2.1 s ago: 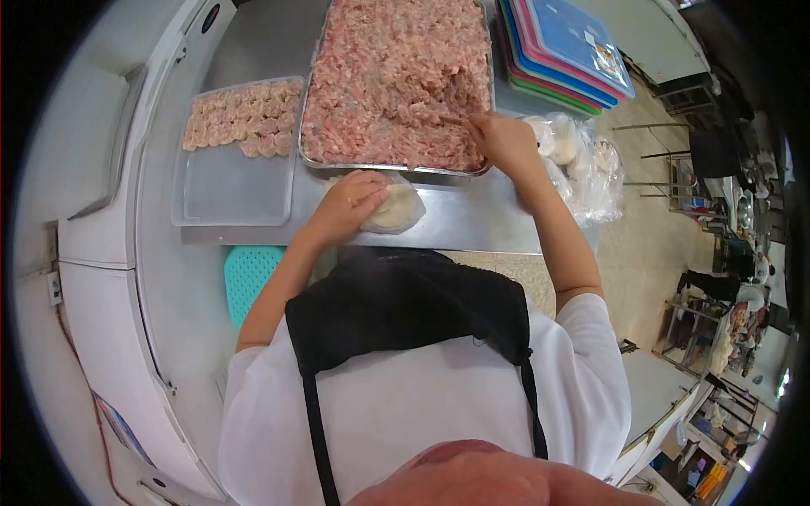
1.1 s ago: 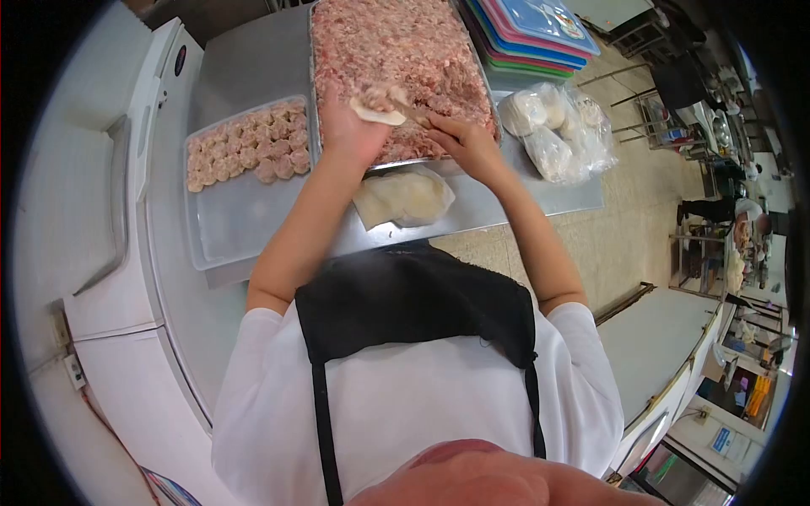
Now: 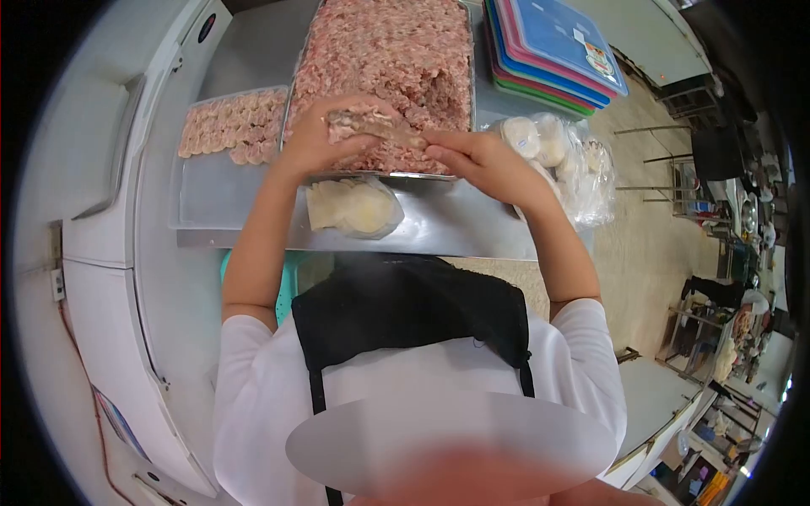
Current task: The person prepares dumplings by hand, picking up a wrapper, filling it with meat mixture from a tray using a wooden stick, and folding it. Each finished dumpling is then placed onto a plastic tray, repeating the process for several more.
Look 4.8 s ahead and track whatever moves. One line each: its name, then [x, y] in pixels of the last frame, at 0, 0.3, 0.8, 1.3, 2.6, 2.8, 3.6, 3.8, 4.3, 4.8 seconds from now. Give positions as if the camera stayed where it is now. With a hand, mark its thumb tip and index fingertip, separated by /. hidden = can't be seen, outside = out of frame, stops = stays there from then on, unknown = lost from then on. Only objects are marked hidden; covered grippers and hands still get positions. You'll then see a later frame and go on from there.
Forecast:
wooden-handled spreading stick: [395, 134] [408, 125] [435, 138] [446, 134] [380, 199] [400, 208] [439, 114] [409, 133] [408, 135] [393, 137]
round dumpling wrapper / dumpling 1: [347, 126] [348, 130] [363, 136] [359, 137] [216, 171] [220, 160] [227, 155] stops
left hand: [375, 150]/[387, 105] [372, 142]/[358, 120] [393, 156]/[386, 110] [379, 154]/[368, 115] [220, 183]/[215, 160] [225, 169]/[209, 140] [334, 203]/[335, 184] [368, 219]/[369, 208] [375, 214]/[374, 204] [329, 136]/[343, 135]
right hand: [434, 152]/[425, 142] [443, 140]/[435, 122] [461, 155]/[452, 141] [475, 144]/[470, 131] [385, 222]/[381, 210] [404, 233]/[400, 222] [453, 122]/[462, 124] [425, 142]/[432, 140] [426, 139]/[438, 143] [403, 142]/[412, 150]

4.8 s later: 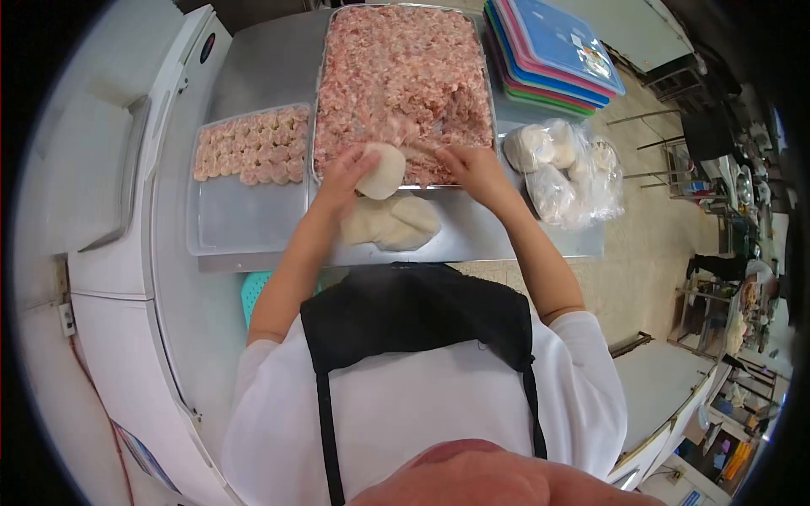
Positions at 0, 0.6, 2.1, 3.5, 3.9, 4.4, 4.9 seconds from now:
wooden-handled spreading stick: [430, 152] [413, 140] [466, 133] [433, 198] [451, 152] [452, 132] [445, 139]
round dumpling wrapper / dumpling 2: [381, 170] [363, 129] [388, 137] [229, 189] [232, 185] stops
left hand: [366, 153]/[377, 151] [314, 93]/[361, 84] [417, 153]/[397, 118] [236, 197]/[217, 175] [249, 189]/[236, 165] [426, 232]/[430, 220] [356, 162]/[367, 155]
right hand: [442, 156]/[447, 163] [444, 161]/[443, 148] [495, 143]/[495, 137] [443, 227]/[436, 217] [474, 162]/[486, 164] [480, 136]/[485, 139] [458, 138]/[456, 142]

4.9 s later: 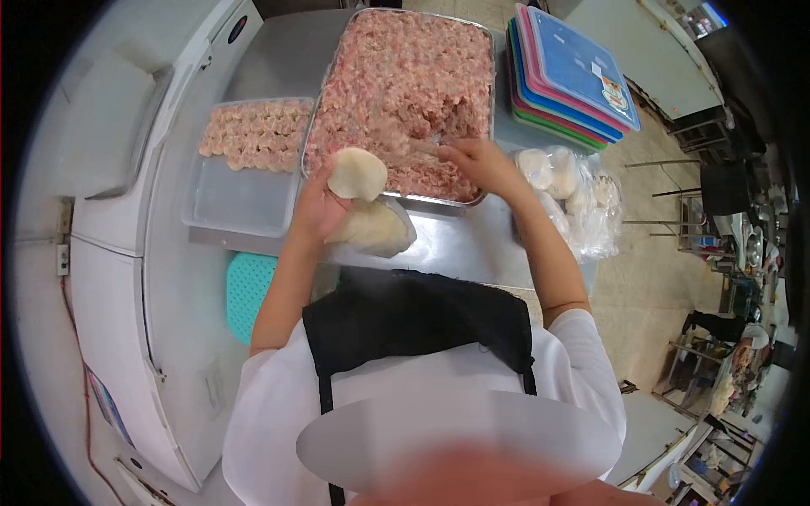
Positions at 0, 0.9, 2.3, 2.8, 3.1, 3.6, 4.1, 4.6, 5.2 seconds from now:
wooden-handled spreading stick: [430, 149] [452, 142] [398, 128] [406, 154] [408, 148] [337, 200] [226, 231] [367, 240] [430, 193]
round dumpling wrapper / dumpling 3: [357, 175] [368, 196] [351, 120] [377, 148] [355, 145] [302, 190] [217, 216] [208, 179] hidden
left hand: [336, 160]/[348, 155] [349, 190]/[362, 191] [308, 84]/[347, 85] [393, 177]/[401, 151] [380, 159]/[367, 139] [328, 217]/[333, 183] [236, 234]/[230, 213] [213, 183]/[209, 173] [231, 160]/[225, 136]
right hand: [442, 150]/[443, 154] [473, 157]/[480, 158] [442, 152]/[435, 132] [453, 169]/[440, 152] [443, 164]/[435, 144] [375, 224]/[372, 205] [252, 252]/[253, 227] [373, 265]/[376, 251] [454, 221]/[463, 227]

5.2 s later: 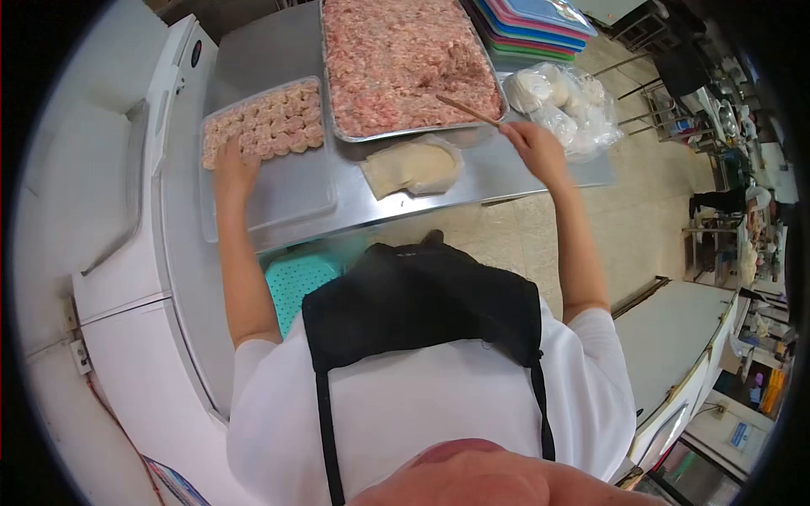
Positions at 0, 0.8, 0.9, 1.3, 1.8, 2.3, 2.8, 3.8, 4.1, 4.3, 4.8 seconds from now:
wooden-handled spreading stick: [473, 113] [483, 93] [489, 105] [470, 116] [451, 57] [430, 89] [468, 61] [499, 86] [461, 101] [414, 119] [381, 150]
round dumpling wrapper / dumpling 4: hidden hidden [424, 143] [446, 130] [396, 60] [393, 76] [406, 63] [426, 97] [405, 108] [367, 123] [247, 183]
left hand: [249, 153]/[238, 129] [412, 150]/[409, 147] [420, 142]/[417, 140] [435, 121]/[437, 124] [379, 47]/[391, 44] [341, 47]/[381, 44] [388, 42]/[397, 40] [452, 107]/[433, 78] [427, 123]/[412, 102] [395, 141]/[382, 112] [260, 192]/[248, 175]
right hand: [505, 127]/[509, 135] [501, 100]/[507, 105] [503, 112]/[506, 112] [481, 123]/[489, 129] [462, 68]/[444, 79] [455, 110]/[452, 99] [498, 86]/[491, 76] [530, 101]/[520, 94] [500, 114]/[492, 101] [464, 123]/[458, 109] [414, 168]/[409, 156]

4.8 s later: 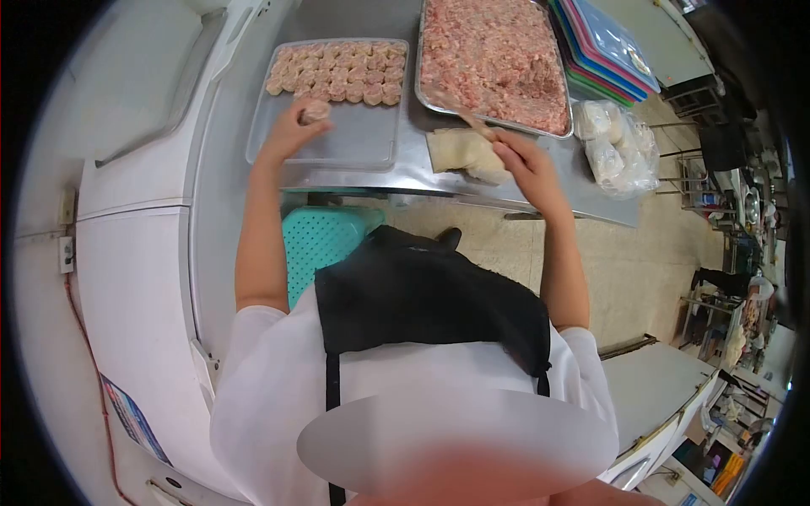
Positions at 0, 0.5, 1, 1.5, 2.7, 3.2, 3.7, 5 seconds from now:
wooden-handled spreading stick: [471, 121] [575, 168] [583, 105] [573, 123] [538, 85] [536, 93] [544, 98] [558, 113]
round dumpling wrapper / dumpling 4: [315, 113] [283, 90] hidden hidden hidden hidden hidden hidden
round dumpling wrapper / dumpling 5: hidden hidden hidden hidden [477, 60] [499, 71] [523, 74] [517, 97]
left hand: [327, 125]/[317, 107] [296, 96]/[272, 71] [444, 131]/[452, 107] [476, 160]/[474, 149] [467, 42]/[474, 43] [475, 31]/[499, 45] [500, 30]/[512, 43] [536, 112]/[517, 91]
right hand: [498, 147]/[492, 136] [575, 198]/[563, 191] [599, 123]/[604, 132] [587, 141]/[589, 152] [549, 96]/[542, 96] [553, 119]/[553, 107] [566, 126]/[561, 116] [580, 128]/[575, 123]

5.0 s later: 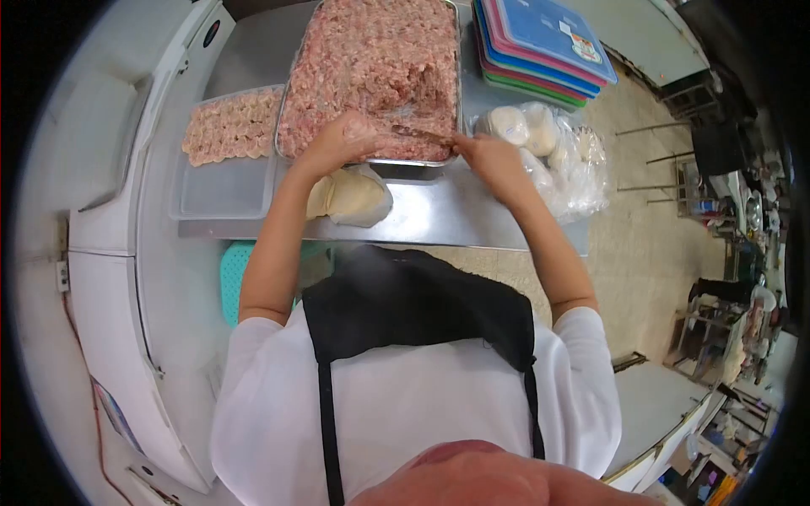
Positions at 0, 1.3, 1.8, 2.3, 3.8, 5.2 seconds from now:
wooden-handled spreading stick: [428, 135] [323, 168] [265, 189] [216, 198] [420, 116] [400, 111]
round dumpling wrapper / dumpling 5: [361, 130] [287, 122] [244, 180] [198, 191] hidden hidden
left hand: [380, 145]/[369, 121] [301, 132]/[291, 76] [257, 199]/[257, 174] [211, 205]/[213, 178] [260, 183]/[265, 164] [347, 201]/[351, 182]
right hand: [458, 148]/[456, 142] [345, 190]/[331, 206] [290, 209]/[299, 191] [235, 218]/[245, 202] [456, 134]/[464, 136] [424, 122]/[430, 125]

